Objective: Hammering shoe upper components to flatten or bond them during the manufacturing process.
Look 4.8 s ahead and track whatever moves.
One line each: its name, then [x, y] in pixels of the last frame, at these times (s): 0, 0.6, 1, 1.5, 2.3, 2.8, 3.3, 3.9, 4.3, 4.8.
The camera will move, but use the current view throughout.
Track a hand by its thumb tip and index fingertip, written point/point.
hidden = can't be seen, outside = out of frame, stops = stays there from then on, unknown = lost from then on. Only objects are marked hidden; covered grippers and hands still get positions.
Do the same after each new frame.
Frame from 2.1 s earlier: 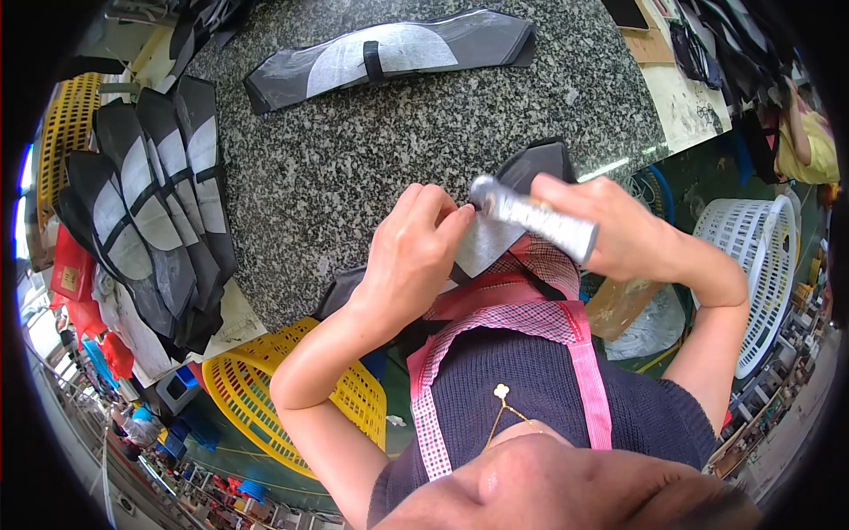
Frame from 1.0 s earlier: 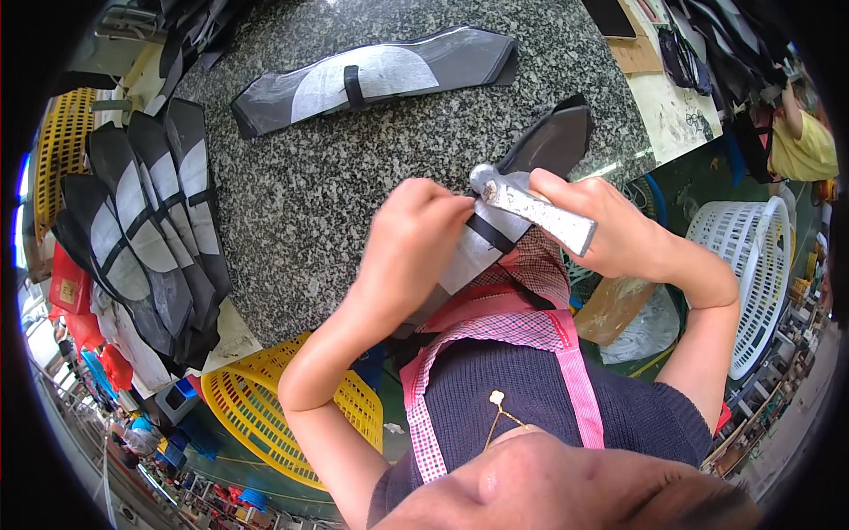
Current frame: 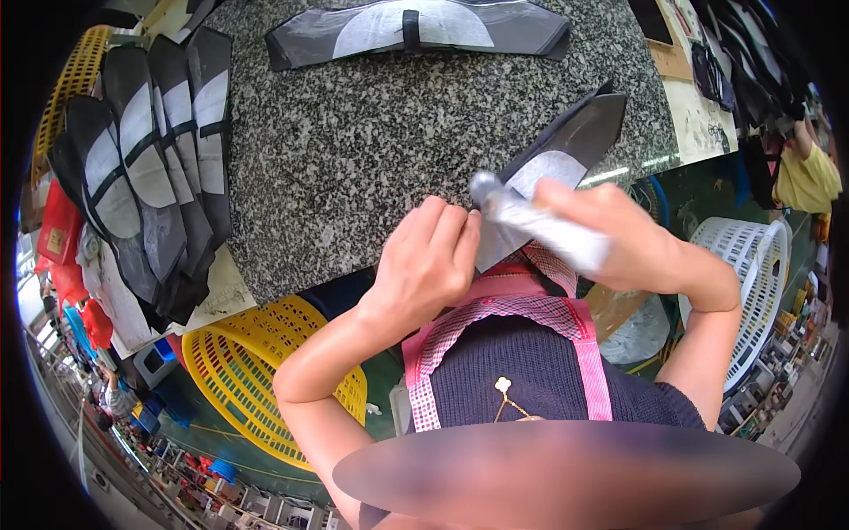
metal hammer with wooden handle: [547, 223] [604, 160] [604, 175] [557, 186] [546, 197] [525, 221] [536, 222] [694, 114] [639, 111] [653, 119]
black and grey shoe upper piece: [524, 205] [543, 172] [561, 165] [555, 155] [546, 159] [555, 161] [561, 153] [104, 155] [132, 148] [132, 148]
black and grey shoe upper piece: [414, 29] [414, 29] [414, 29] [414, 29] [414, 29] [414, 29] [414, 29] [414, 29] [419, 26] [469, 246]
left hand: [457, 238]/[471, 217] [471, 220]/[488, 188] [480, 208]/[489, 190] [474, 214]/[472, 199] [453, 225]/[444, 217] [451, 241]/[450, 221] [502, 258]/[508, 224] [148, 232]/[125, 205] [431, 33]/[429, 6] [550, 173]/[511, 164]
right hand: [550, 230]/[547, 208] [582, 196]/[578, 161] [590, 198]/[591, 173] [561, 208]/[564, 190] [548, 220]/[545, 193] [535, 237]/[519, 205] [527, 231]/[523, 206] [703, 108]/[677, 121] [650, 77]/[629, 98] [665, 90]/[641, 111]

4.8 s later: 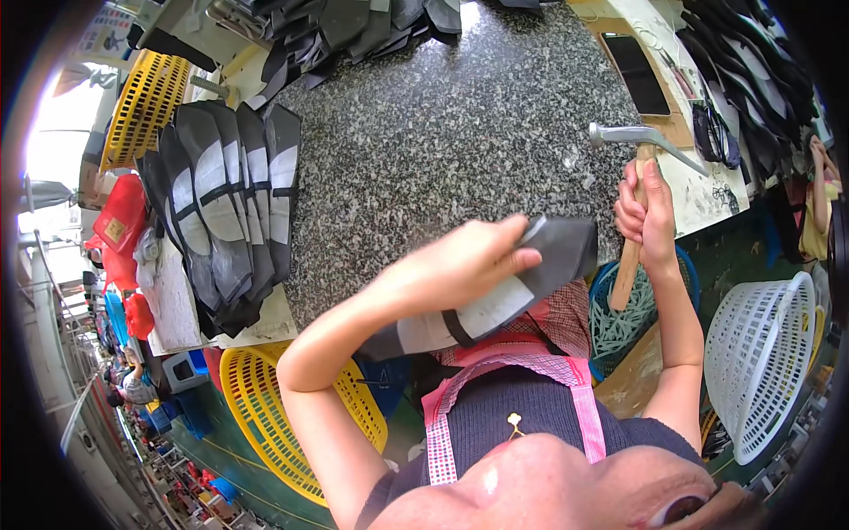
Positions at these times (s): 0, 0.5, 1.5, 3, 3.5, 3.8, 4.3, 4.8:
metal hammer with wooden handle: [642, 192] [605, 243] [593, 214] [563, 254] [561, 248] [544, 275] [563, 238] [576, 207]
black and grey shoe upper piece: [471, 313] [473, 291] [473, 296] [475, 301] [475, 304] [473, 306] [478, 302] [514, 259]
left hand: [537, 253]/[508, 246] [523, 238]/[520, 208] [512, 238]/[509, 228] [493, 258]/[494, 248] [478, 272]/[484, 263] [467, 280]/[470, 268] [461, 287]/[469, 275] [495, 249]/[494, 236]
right hand: [652, 162]/[631, 186] [593, 256]/[584, 241] [581, 228]/[581, 218] [566, 260]/[570, 246] [561, 265]/[566, 251] [546, 283]/[554, 267] [555, 256]/[554, 240] [568, 223]/[570, 216]

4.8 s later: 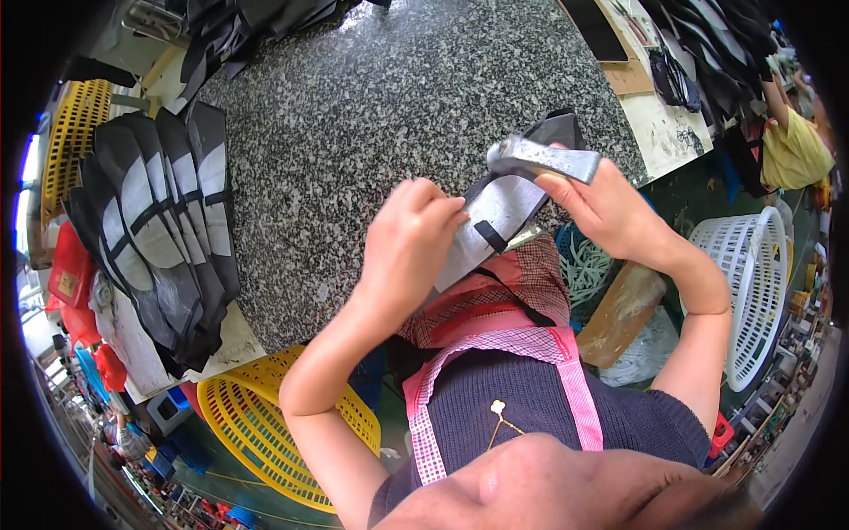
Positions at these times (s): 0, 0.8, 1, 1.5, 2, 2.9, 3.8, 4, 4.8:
metal hammer with wooden handle: [552, 164] [516, 201] [494, 250] [470, 234] [525, 231] [506, 215] [482, 247] [473, 269] [669, 186]
black and grey shoe upper piece: [487, 228] [489, 238] [486, 233] [472, 242] [514, 200] [509, 203] [509, 198] [512, 201] [521, 179]
left hand: [463, 220]/[461, 205] [436, 261]/[441, 235] [422, 259]/[431, 239] [407, 277]/[408, 263] [456, 242]/[455, 230] [433, 264]/[433, 248] [432, 278]/[429, 261] [439, 286]/[437, 266] [449, 260]/[481, 226]
right hand: [546, 183]/[545, 174] [521, 219]/[505, 201] [509, 250]/[509, 236] [493, 248]/[489, 225] [535, 241]/[532, 220] [518, 239]/[515, 221] [503, 262]/[492, 236] [498, 267]/[493, 243] [635, 167]/[645, 163]

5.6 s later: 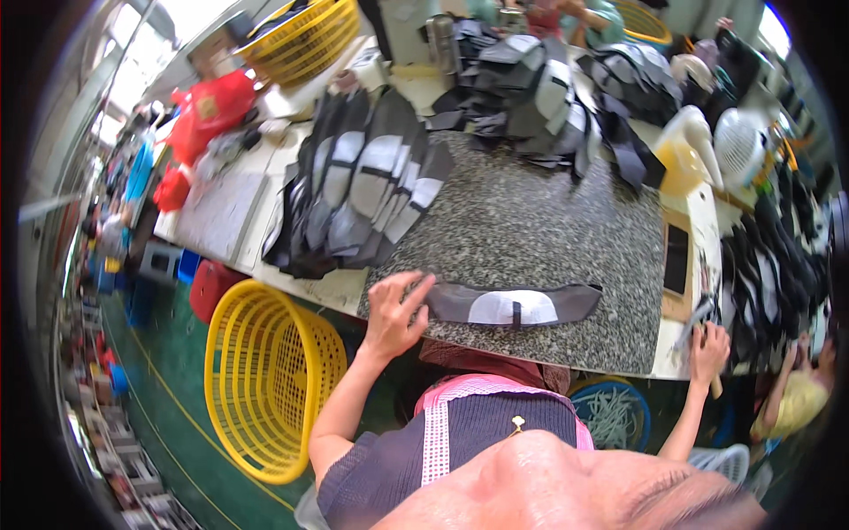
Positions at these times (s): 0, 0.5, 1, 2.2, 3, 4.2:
black and grey shoe upper piece: [515, 307] [511, 305] [403, 207] [490, 199] [477, 235] [496, 238]
fanned stack of shoe uppers: [356, 183] [356, 183] [349, 192] [417, 176] [417, 197] [435, 213]
left hand: [420, 310]/[429, 279] [263, 211]/[267, 220] [292, 209]/[300, 217] unknown
right hand: [701, 329]/[712, 323] [538, 327]/[515, 286] [408, 258]/[382, 195] [431, 256]/[513, 165] [439, 240]/[486, 190] [631, 158]/[637, 151]

